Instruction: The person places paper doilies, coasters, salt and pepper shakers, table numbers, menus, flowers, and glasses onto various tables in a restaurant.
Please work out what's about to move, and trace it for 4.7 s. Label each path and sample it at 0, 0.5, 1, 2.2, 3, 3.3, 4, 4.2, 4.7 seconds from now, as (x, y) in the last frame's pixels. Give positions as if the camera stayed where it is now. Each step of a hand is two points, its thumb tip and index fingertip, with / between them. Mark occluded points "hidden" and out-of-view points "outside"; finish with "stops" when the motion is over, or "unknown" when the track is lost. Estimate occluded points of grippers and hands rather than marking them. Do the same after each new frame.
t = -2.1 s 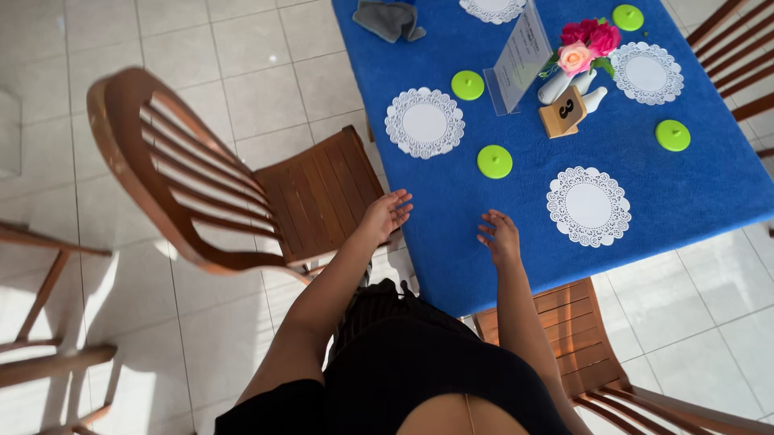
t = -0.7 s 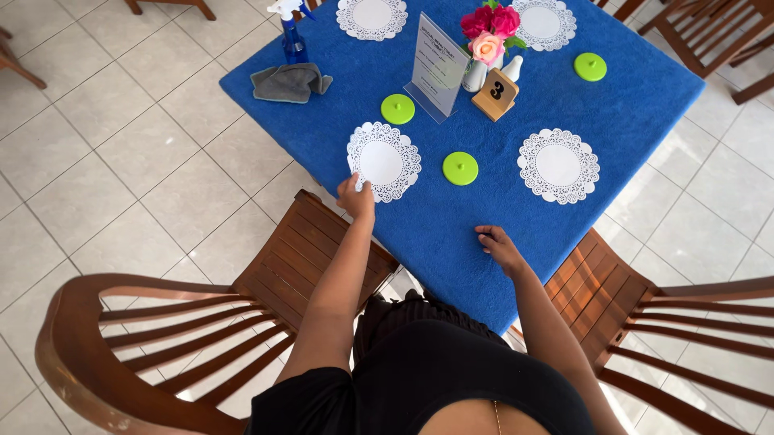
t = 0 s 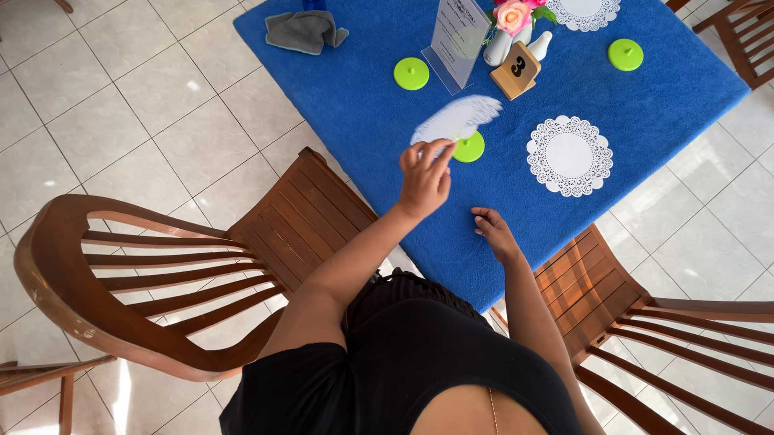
white paper doily: (456, 121) (535, 162) (537, 166) (589, 107) (609, 31) (639, 38) (593, 188) (590, 240) (757, 426)
left hand: (444, 167)/(454, 143) (488, 179)/(505, 158) (491, 164)/(505, 147) (513, 130)/(518, 116) (535, 77)/(538, 64) (543, 78)/(545, 62) (529, 179)/(526, 152) (557, 212)/(556, 180) (709, 376)/(713, 369)
right hand: (477, 216)/(472, 211) (495, 208)/(494, 201) (547, 192)/(556, 191) (609, 121)/(632, 118) (633, 42)/(633, 40) (654, 60)/(656, 61) (597, 202)/(611, 199) (601, 252)/(616, 246) (742, 417)/(760, 415)

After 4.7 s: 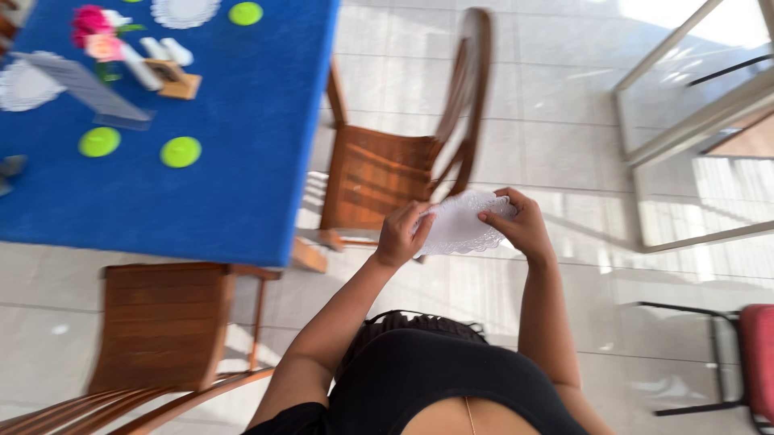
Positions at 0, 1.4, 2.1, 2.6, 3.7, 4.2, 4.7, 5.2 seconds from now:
white paper doily: (464, 222) (630, 79) outside outside outside outside outside (232, 0)
left hand: (434, 214)/(432, 208) (588, 62)/(600, 54) outside outside outside outside outside outside
right hand: (480, 216)/(488, 203) (650, 88)/(650, 87) outside outside outside outside outside outside

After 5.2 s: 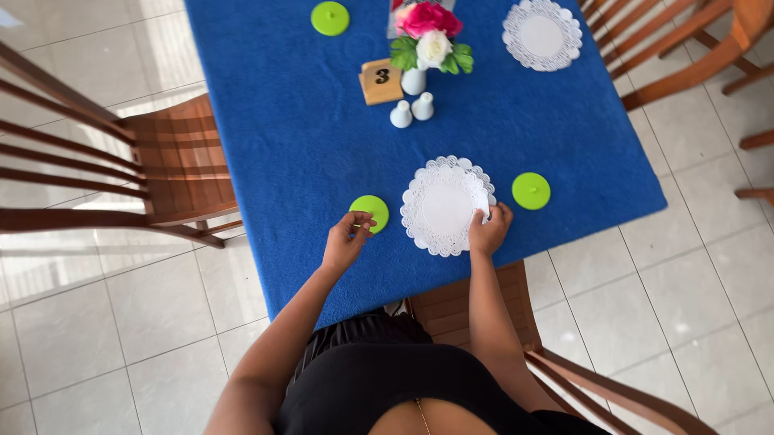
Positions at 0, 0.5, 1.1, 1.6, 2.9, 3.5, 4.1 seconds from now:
white paper doily: (447, 205) (453, 210) (461, 212) (430, 215) (416, 164) (419, 153) (424, 151)
left hand: (367, 225)/(369, 217) (356, 224)/(358, 218) (372, 216)/(376, 209) (386, 205)/(388, 191) (389, 164)/(388, 155) (393, 148)/(394, 144) (399, 145)/(397, 139)
right hand: (479, 211)/(488, 208) (485, 215)/(493, 211) (490, 210)/(493, 206) (461, 219)/(461, 213) (507, 94)/(512, 91) (534, 75)/(530, 81) (530, 82)/(528, 86)

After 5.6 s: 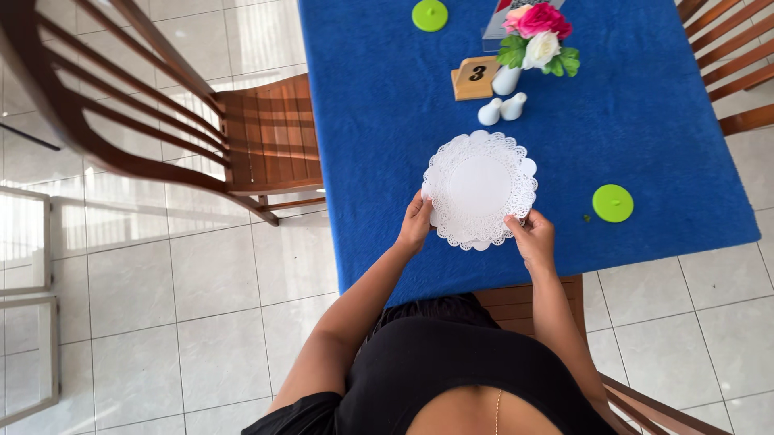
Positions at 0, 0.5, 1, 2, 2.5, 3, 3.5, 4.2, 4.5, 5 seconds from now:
white paper doily: (479, 190) (411, 245) (341, 283) (321, 326) (328, 326) (275, 345) (169, 416) outside outside outside
left hand: (431, 198)/(436, 184) (375, 252)/(370, 231) (291, 290)/(295, 275) (283, 376)/(273, 368) (292, 371)/(285, 365) (235, 392)/(230, 382) outside/(158, 428) outside outside outside
right hand: (507, 217)/(509, 213) (443, 268)/(466, 254) (385, 286)/(387, 278) (350, 298)/(346, 282) (350, 299)/(346, 282) (307, 320)/(305, 306) (195, 407)/(191, 392) outside/(87, 430) (36, 401)/(31, 388) outside

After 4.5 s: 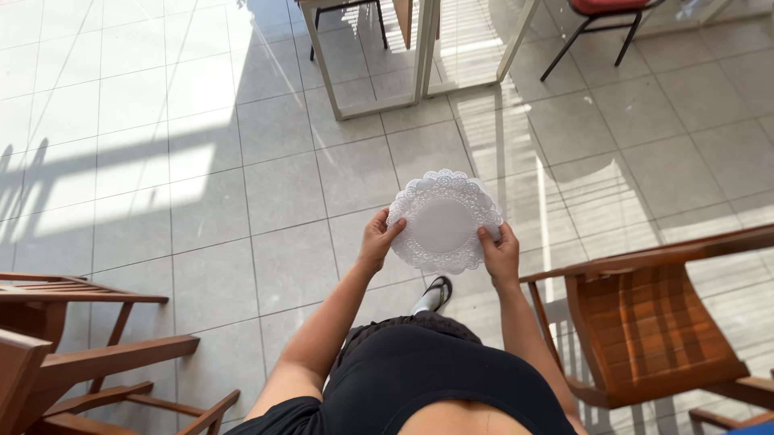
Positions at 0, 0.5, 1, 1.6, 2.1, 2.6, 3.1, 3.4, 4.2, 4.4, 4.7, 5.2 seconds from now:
white paper doily: (443, 222) (475, 122) (491, 37) outside outside outside outside outside hidden hidden hidden hidden
left hand: (404, 220)/(404, 208) (444, 141)/(440, 129) (463, 63)/(465, 54) (517, 0)/outside outside outside outside outside outside outside outside outside
right hand: (480, 228)/(483, 217) (508, 140)/(506, 135) (521, 57)/(526, 52) (573, 4)/(576, 3) outside outside outside outside (765, 44)/(757, 49) outside outside outside

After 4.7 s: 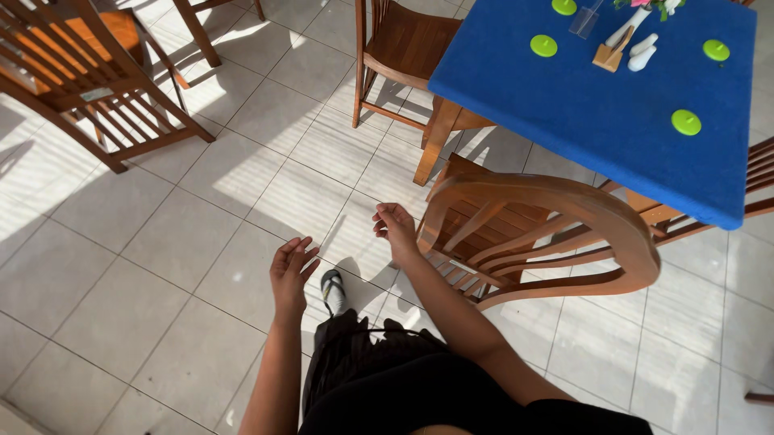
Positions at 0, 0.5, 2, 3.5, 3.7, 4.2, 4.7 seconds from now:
round green coaster lid: (543, 46) (543, 46) outside (515, 21) (508, 11) (471, 41) (484, 88)
round green coaster lid: (564, 6) (564, 6) (564, 6) (512, 49) (506, 72) (480, 112) (477, 165)
left hand: (300, 247)/(300, 239) (324, 73)/(327, 71) outside outside outside/(522, 16) (497, 23)/(492, 60) (485, 109)/(493, 134)
right hand: (379, 207)/(378, 210) (412, 59)/(410, 58) outside (520, 16)/(519, 27) (515, 11)/(512, 14) (472, 35)/(475, 47) (490, 86)/(487, 96)

